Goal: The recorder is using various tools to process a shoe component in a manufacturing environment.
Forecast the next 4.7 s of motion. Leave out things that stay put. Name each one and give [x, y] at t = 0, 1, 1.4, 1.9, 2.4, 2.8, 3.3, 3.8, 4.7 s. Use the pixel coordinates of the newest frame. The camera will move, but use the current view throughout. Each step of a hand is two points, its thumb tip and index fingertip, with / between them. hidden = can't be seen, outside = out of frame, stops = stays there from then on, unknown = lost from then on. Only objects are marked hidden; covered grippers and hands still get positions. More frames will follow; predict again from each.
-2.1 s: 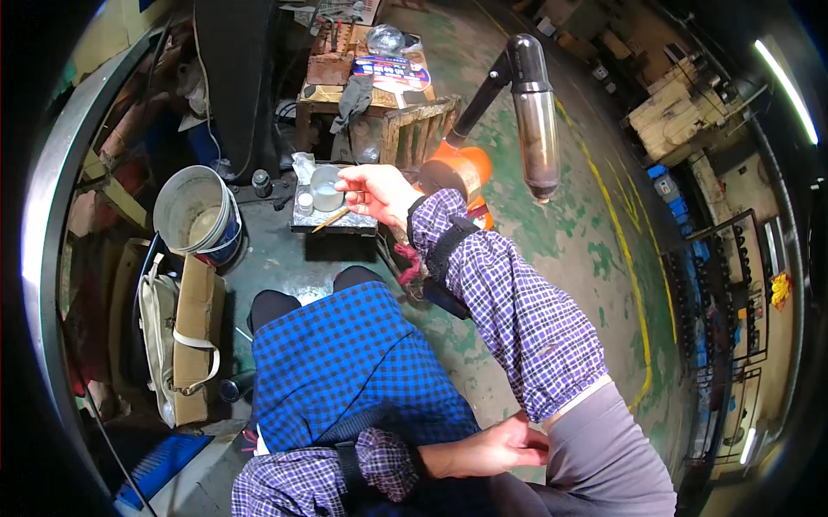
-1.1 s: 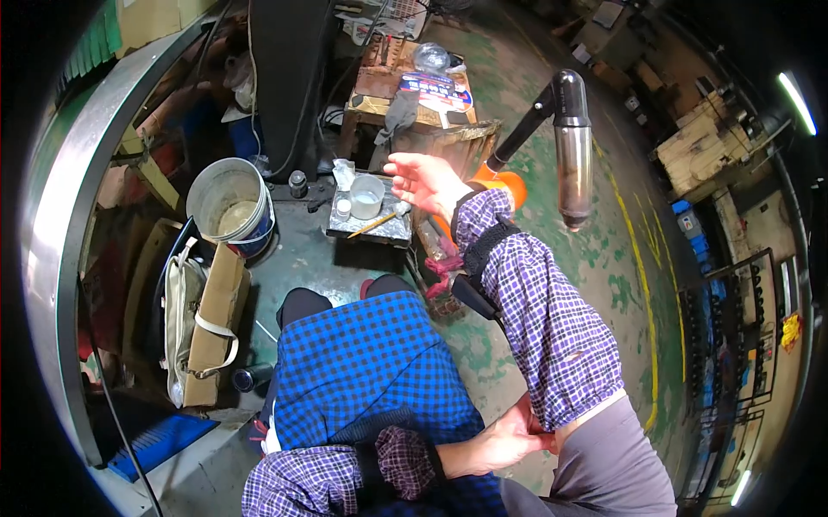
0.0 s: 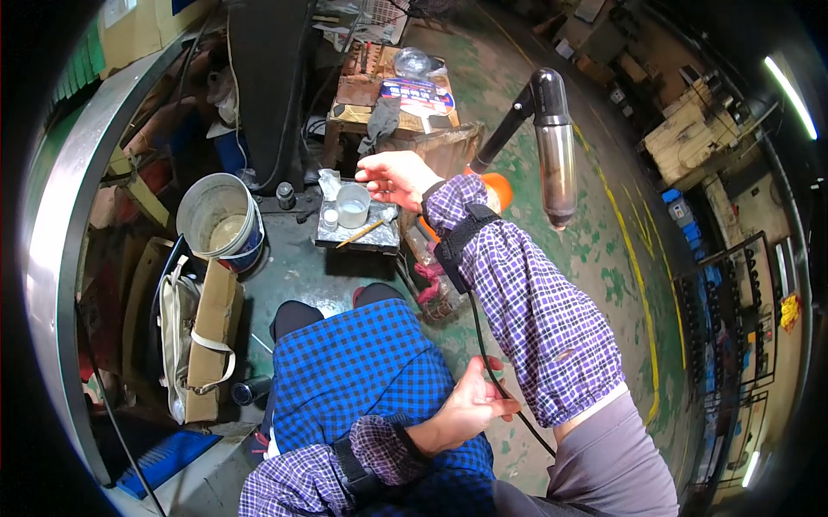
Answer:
left hand: [518, 401]/[501, 365] [392, 379]/[389, 351] [351, 372]/[348, 346] [375, 376]/[367, 346] [405, 392]/[397, 349] [512, 422]/[528, 357] [562, 434]/[569, 378] [565, 463]/[579, 439] [529, 472]/[533, 438]
right hand: [361, 162]/[360, 168] [391, 235]/[390, 239] [397, 251]/[388, 250] [364, 249]/[362, 242] [375, 248]/[376, 246] [372, 249]/[375, 244] [381, 247]/[386, 240] [399, 199]/[397, 203] [418, 190]/[414, 190]

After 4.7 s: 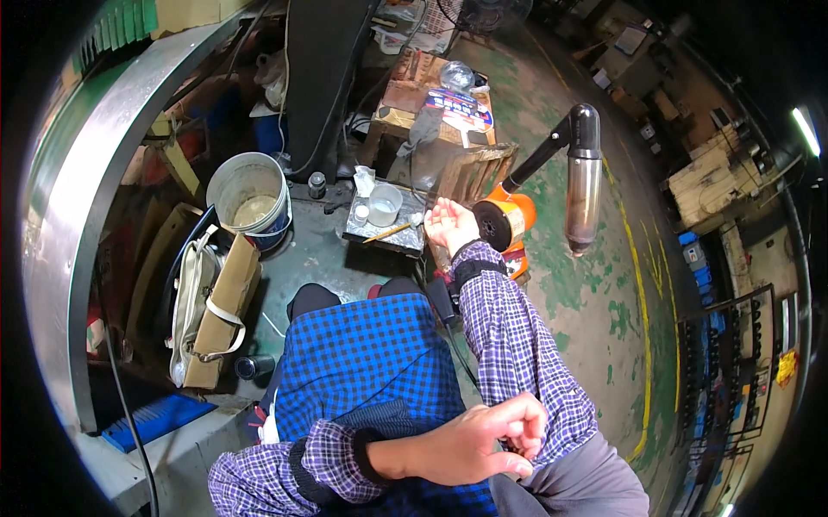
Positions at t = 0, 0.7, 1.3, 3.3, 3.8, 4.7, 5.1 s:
left hand: [525, 468]/[533, 435] [522, 494]/[544, 459] [419, 380]/[403, 347] [440, 357]/[425, 342] [439, 356]/[422, 341] [415, 385]/[407, 347] [246, 278]/[263, 267]
right hand: [450, 199]/[446, 199] [400, 234]/[404, 229] [431, 219]/[427, 219] [405, 225]/[407, 218] [398, 227]/[396, 225] [441, 232]/[425, 245] [373, 317]/[378, 307]

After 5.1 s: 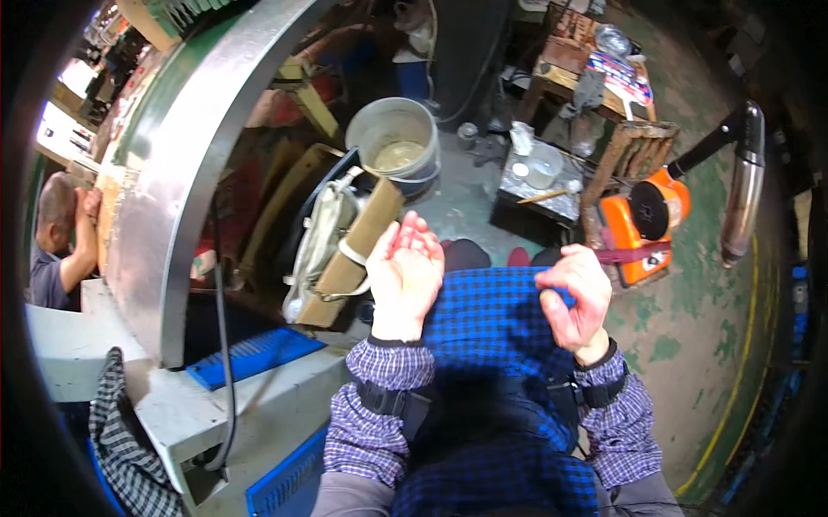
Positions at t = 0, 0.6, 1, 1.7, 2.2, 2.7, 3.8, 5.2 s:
left hand: [396, 227]/[416, 217] [305, 208]/[320, 186] [371, 199]/[345, 176] [482, 214]/[488, 186] [393, 225]/[386, 215] [380, 234]/[376, 227] [357, 172]/[355, 160] [365, 155]/[355, 145]
right hand: [538, 294]/[546, 284] [408, 433]/[423, 400] [398, 413]/[411, 395] [410, 396]/[411, 397] [412, 428]/[417, 419] [362, 473]/[355, 454] [372, 448]/[350, 455] [320, 495]/[320, 500]

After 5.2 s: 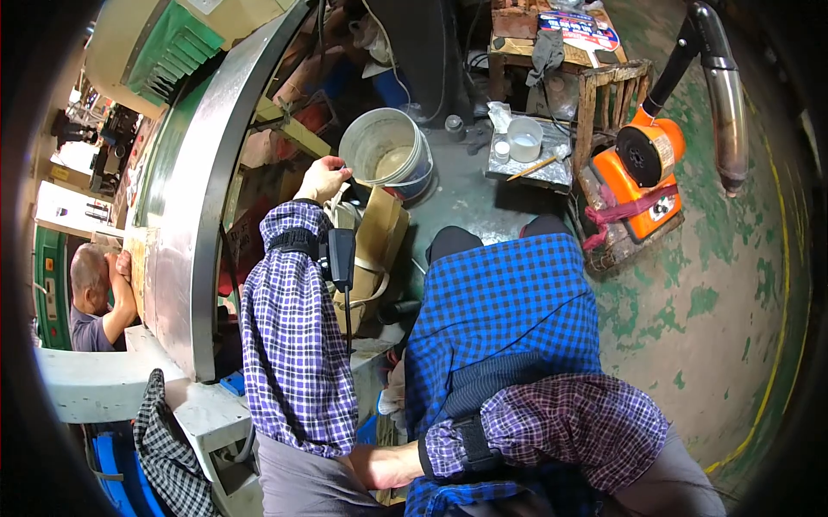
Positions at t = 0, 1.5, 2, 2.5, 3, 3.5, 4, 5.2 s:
left hand: [348, 171]/[340, 164] [351, 226]/[344, 213] [373, 221]/[367, 208] [445, 258]/[445, 247] [587, 382]/[604, 369] [643, 450]/[663, 438] [663, 447]/[682, 426] [668, 427]/[703, 391]
right hand: [331, 477]/[333, 483] [350, 458]/[355, 452] [365, 485]/[353, 463] [564, 161]/[565, 168] [572, 132]/[572, 140] [593, 103]/[591, 108] [599, 78]/[595, 83] [577, 51]/[573, 56]

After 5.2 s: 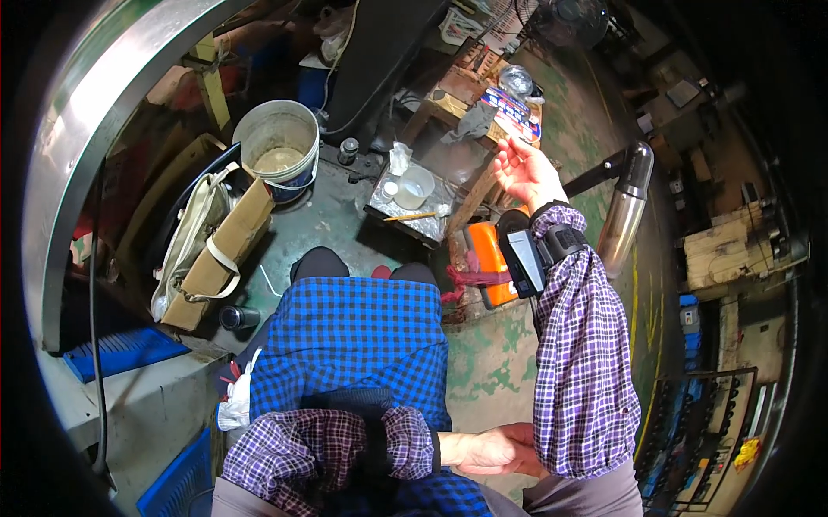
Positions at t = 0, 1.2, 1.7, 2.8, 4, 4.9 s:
left hand: [538, 460]/[565, 434] [418, 417]/[431, 405] [312, 342]/[339, 328] [323, 344]/[355, 329] stops
right hand: [513, 136]/[507, 139] [478, 207]/[475, 207] [459, 244]/[455, 237] [480, 252]/[471, 237] [448, 243]/[431, 233] [464, 268]/[434, 244]

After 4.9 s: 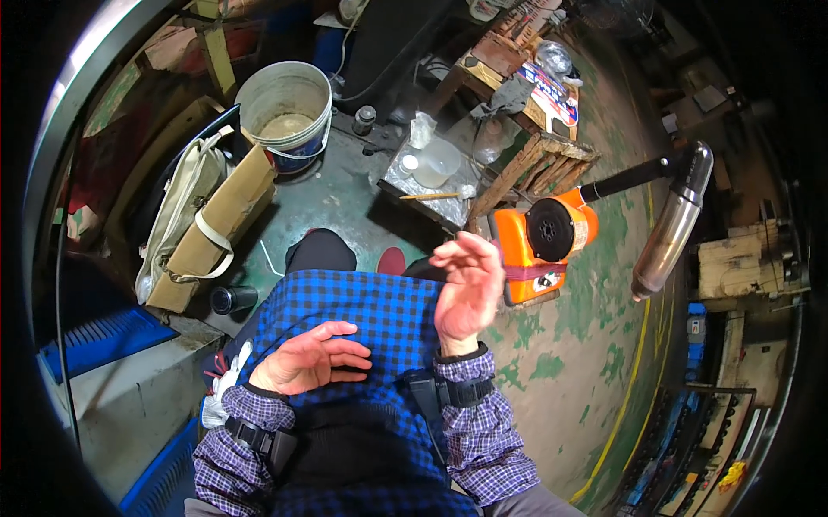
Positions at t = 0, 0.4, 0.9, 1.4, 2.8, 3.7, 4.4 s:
left hand: [317, 344]/[354, 329] [322, 349]/[351, 327] [347, 400]/[376, 349] [452, 474]/[461, 405] [480, 457]/[482, 392] [486, 468]/[508, 437] [475, 463]/[500, 456]
right hand: [500, 269]/[464, 235] [569, 435]/[593, 335] [585, 457]/[622, 376] [568, 502]/[637, 444] [586, 337]/[577, 309] [549, 315]/[548, 299] [538, 312]/[536, 299]

